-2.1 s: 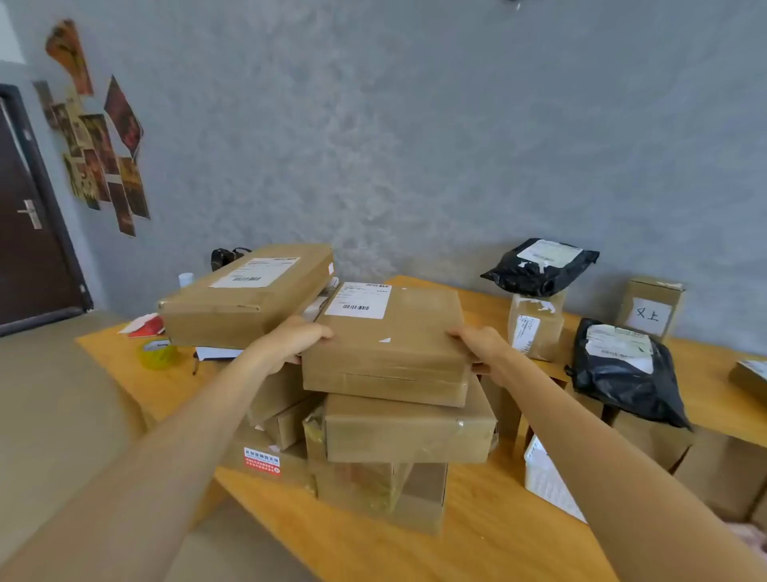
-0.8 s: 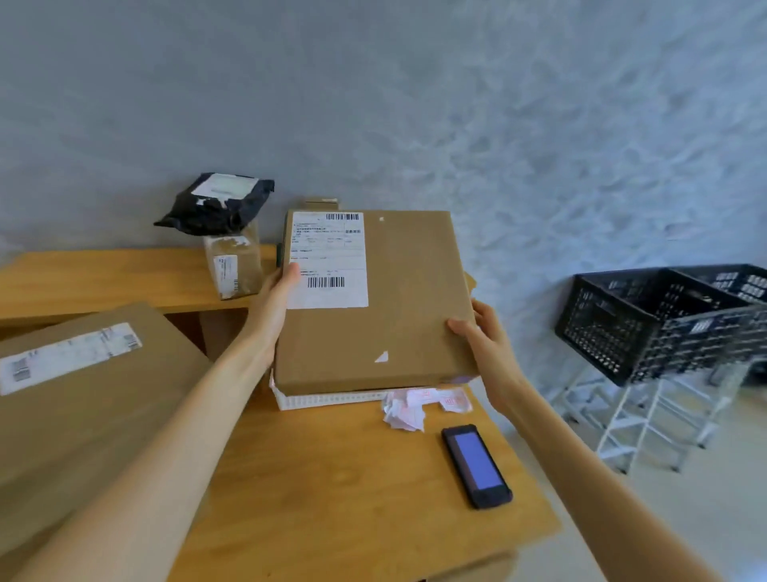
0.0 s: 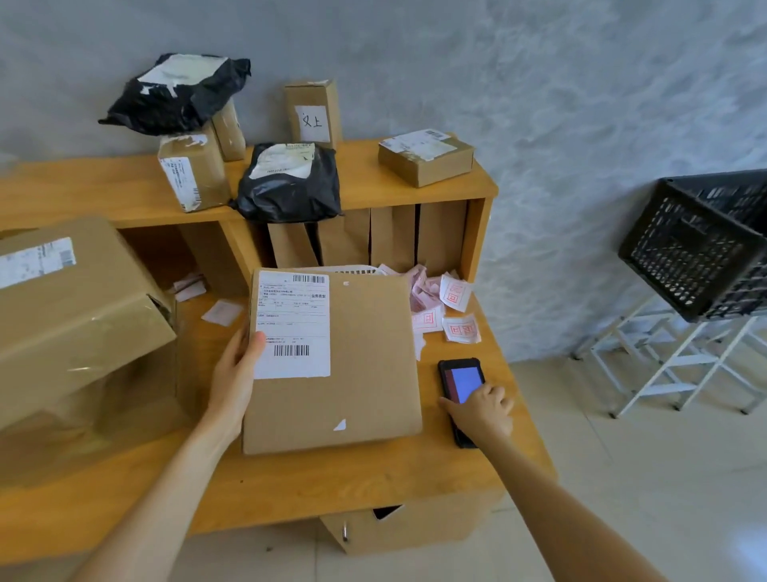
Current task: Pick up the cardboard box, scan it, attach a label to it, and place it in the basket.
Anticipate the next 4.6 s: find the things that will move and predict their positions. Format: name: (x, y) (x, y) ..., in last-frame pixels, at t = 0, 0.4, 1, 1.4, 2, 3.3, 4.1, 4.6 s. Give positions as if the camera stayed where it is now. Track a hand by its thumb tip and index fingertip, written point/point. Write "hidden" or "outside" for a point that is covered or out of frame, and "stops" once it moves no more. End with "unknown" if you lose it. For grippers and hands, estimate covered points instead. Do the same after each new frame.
cardboard box with corner shipping label and white triangle mark: (336, 358) (334, 360) (330, 359) (321, 363) (325, 382) (347, 419) stops
black handheld scanner: (465, 398) (468, 399) (427, 383) (360, 438) (414, 416) (447, 420) stops
white label with red stamped characters: hidden hidden hidden hidden hidden hidden (357, 314) (322, 335)
left hand: (263, 334)/(260, 318) (262, 339)/(258, 318) (261, 340)/(259, 321) (255, 349)/(254, 328) (252, 360)/(255, 347) (337, 346)/(337, 337) (321, 308)/(330, 310) (313, 312)/(319, 312)
right hand: (440, 395)/(491, 383) (440, 387)/(487, 380) (400, 369)/(448, 347) (328, 440)/(371, 392) (381, 403)/(433, 372) (427, 327)/(421, 296) (361, 299)/(351, 292) (323, 322)/(320, 304)

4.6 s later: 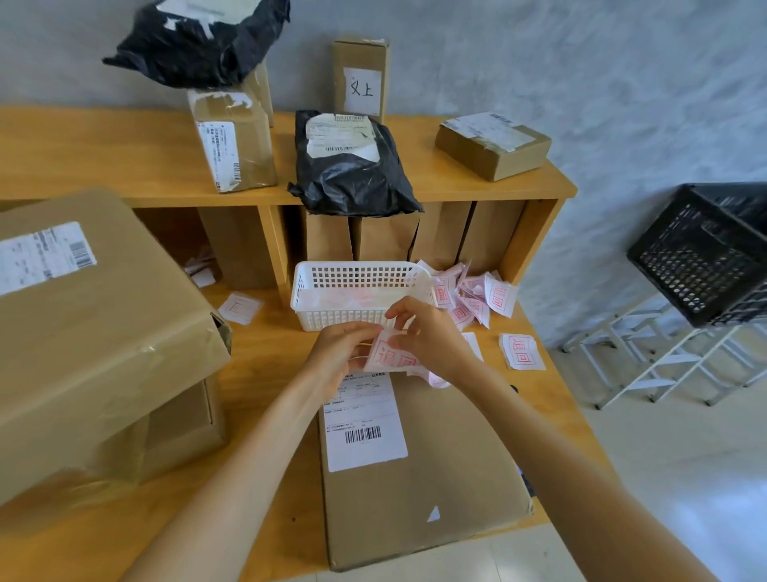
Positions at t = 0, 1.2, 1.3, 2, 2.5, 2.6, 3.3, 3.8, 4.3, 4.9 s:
white label with red stamped characters: (391, 352) (504, 277) (503, 278) (460, 290) (438, 309) (434, 310) (431, 328) (433, 349) (436, 377) (436, 379)
translucent white label backing paper: (386, 353) (402, 282) (386, 286) hidden hidden hidden hidden hidden hidden hidden
left hand: (381, 325)/(383, 323) (388, 268)/(386, 266) (375, 275)/(374, 275) (459, 298)/(457, 290) (430, 302)/(430, 297) (424, 302)/(423, 297) (419, 325)/(416, 321) (417, 339)/(414, 343) (418, 367)/(413, 372) (436, 383)/(407, 360)
right hand: (393, 337)/(388, 316) (494, 269)/(491, 270) (492, 272)/(489, 270) (466, 284)/(463, 281) (457, 321)/(454, 311) (462, 319)/(458, 312) (454, 300)/(452, 313) (447, 355)/(459, 343) (452, 384)/(465, 364) (445, 387)/(464, 373)

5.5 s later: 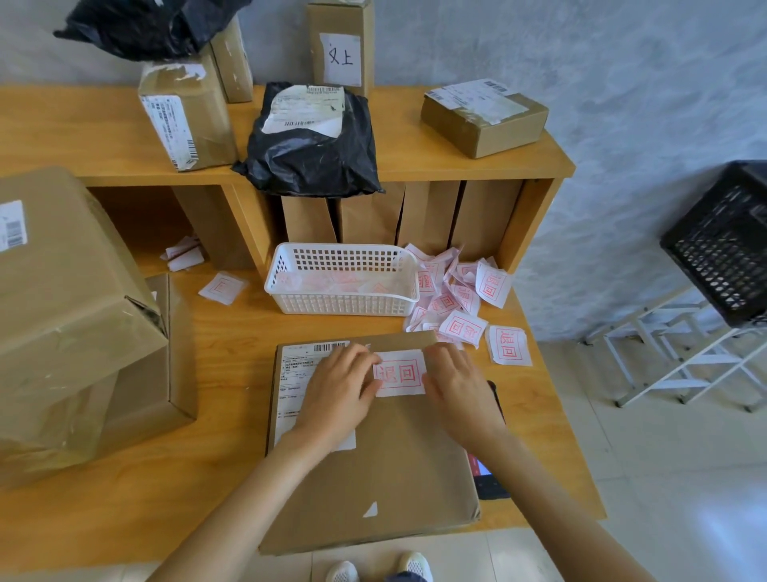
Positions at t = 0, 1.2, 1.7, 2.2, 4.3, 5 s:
cardboard box with corner shipping label and white triangle mark: (372, 438) (372, 438) (367, 427) (367, 413) (377, 379) (374, 350)
white label with red stamped characters: (399, 373) (394, 368) (398, 368) (403, 354) (439, 316) (423, 285)
left hand: (379, 386)/(376, 361) (371, 382)/(365, 334) (281, 375)/(261, 360) (278, 375)/(300, 368) (305, 340)/(320, 325) (299, 321)/(315, 308)
right hand: (429, 372)/(427, 357) (413, 375)/(418, 339) (434, 383)/(433, 367) (442, 380)/(432, 365) (478, 313)/(482, 305) (494, 264)/(468, 284)

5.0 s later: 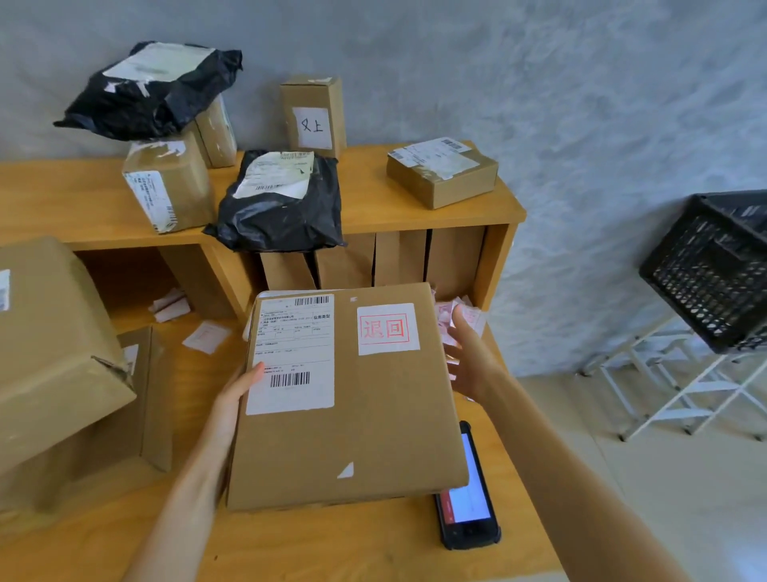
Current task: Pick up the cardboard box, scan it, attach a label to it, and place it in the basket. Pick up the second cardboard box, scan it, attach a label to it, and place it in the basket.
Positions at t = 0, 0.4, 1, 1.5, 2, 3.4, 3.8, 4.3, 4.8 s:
cardboard box with corner shipping label and white triangle mark: (346, 394) (451, 378) outside outside outside outside (759, 262) (766, 261) outside
white label with red stamped characters: (387, 329) (497, 321) outside outside outside outside (755, 247) (760, 248) outside
left hand: (267, 369)/(282, 356) (371, 335)/(383, 315) (687, 322)/(687, 310) outside outside (732, 243)/(713, 243) (706, 265)/(689, 266) (714, 254)/(692, 255) outside/(753, 173)
right hand: (452, 306)/(434, 325) (527, 339)/(517, 330) outside outside outside outside outside/(756, 261) (762, 261)/(757, 262) outside

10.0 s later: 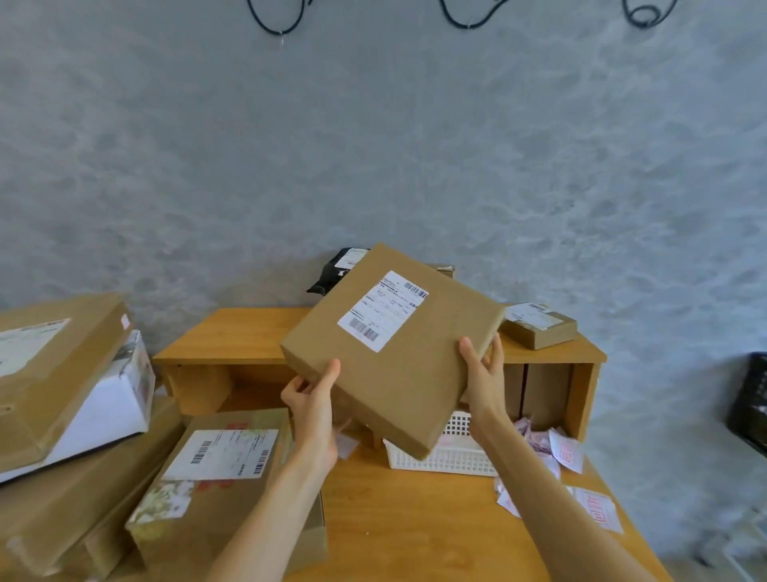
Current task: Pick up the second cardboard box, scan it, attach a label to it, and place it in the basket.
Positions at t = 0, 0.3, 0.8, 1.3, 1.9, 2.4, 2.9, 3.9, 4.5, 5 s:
cardboard box with narrow central shipping label: (393, 344) (424, 374) (447, 414) (472, 514) (454, 535) (440, 499) (441, 494) (437, 501) (436, 503) (446, 557)
black handheld scanner: outside outside outside outside outside (565, 537) (530, 565) (550, 568) (558, 571) (580, 565)
left hand: (337, 361)/(309, 373) (305, 337)/(318, 353) (385, 352)/(384, 360) (415, 450)/(423, 455) (413, 469)/(408, 469) (404, 442)/(391, 433) (404, 443)/(379, 432) (399, 452)/(380, 443) (394, 458)/(377, 450) (395, 489)/(399, 503)
right hand: (459, 337)/(490, 327) (493, 341)/(502, 320) (515, 378)/(517, 353) (568, 474)/(568, 468) (554, 573)/(604, 562) (534, 519)/(562, 510) (501, 569)/(505, 534) outside/(511, 526) outside/(519, 527) (540, 543)/(578, 522)

